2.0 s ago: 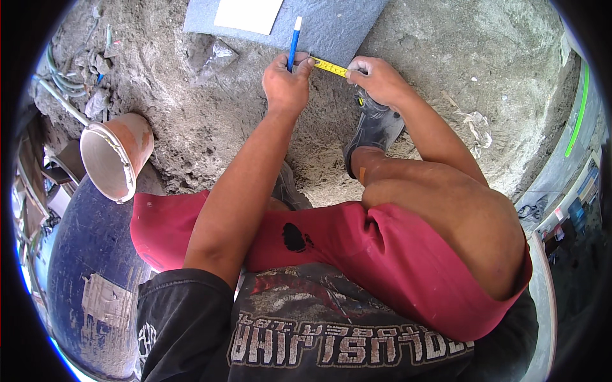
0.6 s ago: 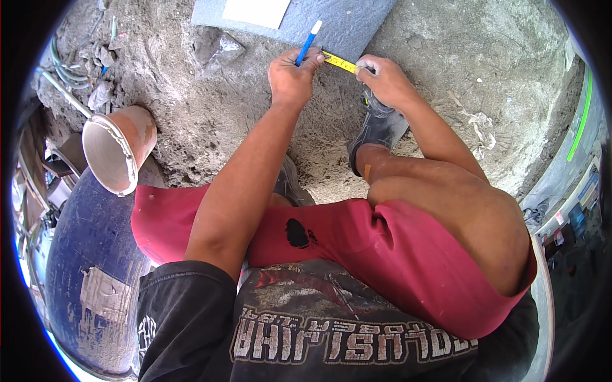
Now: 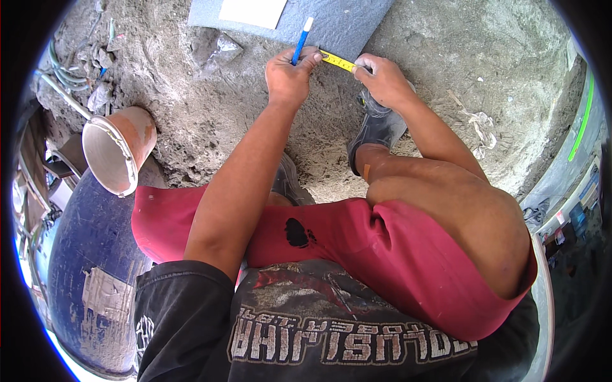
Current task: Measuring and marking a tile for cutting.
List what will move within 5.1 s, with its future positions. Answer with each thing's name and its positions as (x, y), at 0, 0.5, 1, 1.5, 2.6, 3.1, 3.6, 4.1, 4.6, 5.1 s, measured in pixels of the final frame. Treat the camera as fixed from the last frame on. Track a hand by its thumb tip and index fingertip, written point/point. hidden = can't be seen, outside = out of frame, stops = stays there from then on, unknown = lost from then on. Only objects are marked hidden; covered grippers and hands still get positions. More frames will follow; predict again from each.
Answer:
blue marker with white cap: (302, 40) (302, 39) (303, 39) (302, 39) (282, 48) (283, 51) (281, 54) (283, 58) (289, 53) (288, 54)
left hand: (321, 57)/(316, 52) (320, 55)/(316, 53) (320, 57)/(315, 53) (320, 56)/(314, 54) (305, 52)/(298, 49) (308, 53)/(301, 50) stops

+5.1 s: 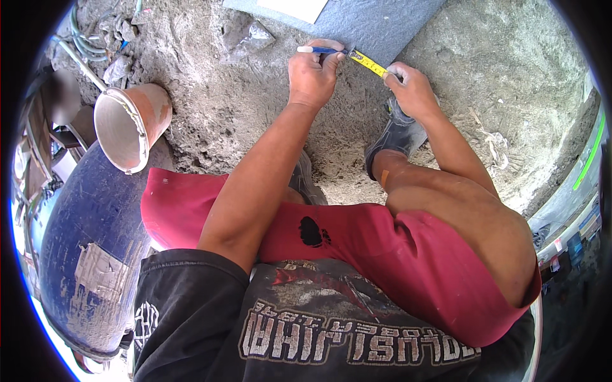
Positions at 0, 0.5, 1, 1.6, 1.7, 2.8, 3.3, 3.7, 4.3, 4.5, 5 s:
blue marker with white cap: (322, 51) (240, 22) (255, 13) (253, 16) (253, 18) (256, 14) (263, 9) (264, 10) stops
tape measure with yellow blade: (382, 72) (430, 92) (469, 98) stops
white marble-patterned tile strip: (292, 9) (292, 9) outside outside outside outside outside outside outside stops
left hand: (340, 55)/(338, 52) (264, 23)/(266, 25) (288, 14)/(273, 23) (289, 15)/(270, 18) (289, 17)/(268, 18) (288, 11)/(269, 10) (294, 10)/(275, 8) (293, 13)/(275, 8) (293, 13)/(277, 8) (295, 13)/(279, 8) (295, 11)/(283, 8)
right hand: (386, 75)/(387, 75) (427, 70)/(424, 72) (474, 82)/(477, 81) outside unknown

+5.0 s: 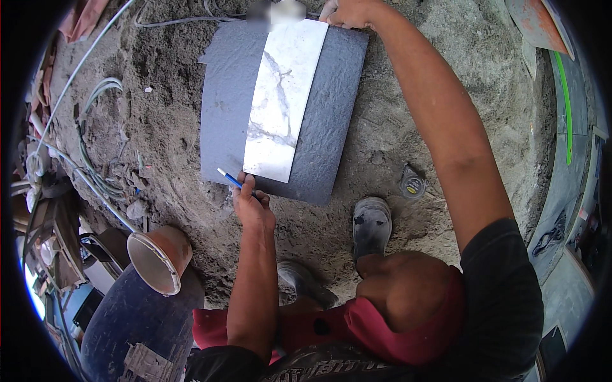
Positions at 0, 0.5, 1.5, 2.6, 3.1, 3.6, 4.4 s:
right hand: (333, 20)/(326, 19) (334, 18)/(329, 18) (310, 20)/(311, 20) (328, 15)/(327, 16) (331, 25)/(323, 20) (298, 20)/(295, 16) (300, 18)/(297, 14)

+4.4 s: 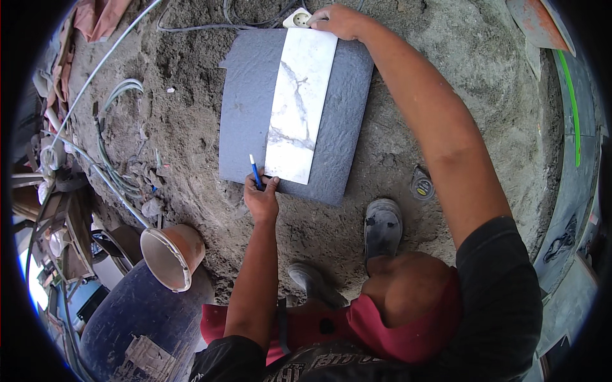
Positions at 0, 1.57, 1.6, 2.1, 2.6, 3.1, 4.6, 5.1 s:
blue marker with white cap: (255, 173) (209, 136) (206, 130) (255, 3) (318, 15) (329, 25) (325, 20) (325, 20)
left hand: (276, 179)/(264, 173) (222, 130)/(231, 128) (221, 121)/(229, 121) (262, 8)/(268, 12) (320, 22)/(322, 28) (331, 34)/(338, 41) stops
right hand: (314, 28)/(311, 24) (354, 39)/(349, 37) (353, 40)/(348, 37) (377, 39)/(378, 25) (298, 133)/(335, 113) (268, 128)/(311, 116) (268, 123)/(309, 112) (268, 123)/(308, 111)

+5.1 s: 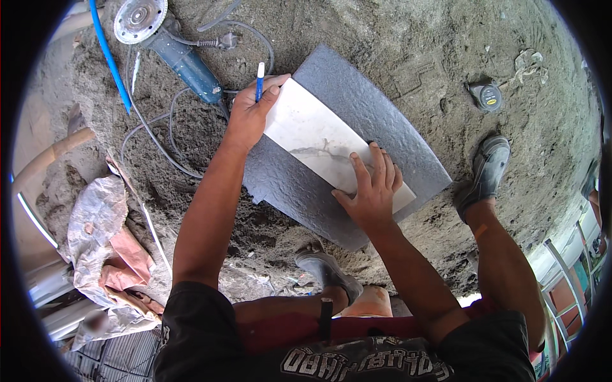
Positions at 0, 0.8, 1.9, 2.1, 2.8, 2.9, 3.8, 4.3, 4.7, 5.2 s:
blue marker with white cap: (259, 84) (246, 117) (260, 110) (260, 110) (258, 105) (253, 106) (251, 107) (254, 107) (251, 113) (211, 123)
white marble-patterned tile strip: (328, 145) (342, 141) (347, 147) (346, 147) (346, 146) (346, 148) (341, 152) (341, 150) (339, 153) (340, 155)
left hand: (279, 87)/(289, 80) (250, 124)/(251, 115) (269, 124)/(264, 115) (269, 125)/(264, 115) (269, 122)/(267, 116) (268, 121)/(267, 116) (264, 120)/(263, 115) (267, 122)/(263, 114) (266, 126)/(263, 117) (234, 121)/(233, 111)
right hand: (338, 192)/(354, 155) (343, 177)/(357, 138) (307, 75)/(305, 70) (307, 77)/(306, 72) (304, 74)/(305, 68) (302, 74)/(302, 68) (298, 76)/(299, 72) (299, 78)/(298, 72) (297, 75)/(293, 65) (430, 37)/(422, 32)

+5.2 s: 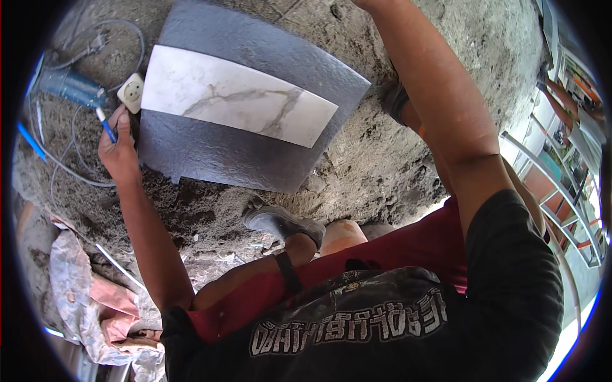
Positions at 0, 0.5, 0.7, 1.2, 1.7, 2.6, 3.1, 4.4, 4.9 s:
blue marker with white cap: (107, 127) (94, 99) (106, 92) (102, 89) (132, 92) (187, 89) (202, 85) (189, 13) (183, 20)
left hand: (125, 114)/(124, 106) (115, 88)/(113, 82) (123, 82)/(122, 78) (98, 100)/(123, 91) (129, 87)/(148, 88) (178, 86)/(181, 57) (200, 84)/(196, 67) (231, 114)/(215, 79) (231, 115)/(215, 78)
right hand: outside outside outside (283, 34)/(284, 28) (256, 52)/(259, 49) (240, 40)/(246, 35) (221, 105)/(239, 100) (192, 14)/(200, 2) (182, 23)/(189, 16)

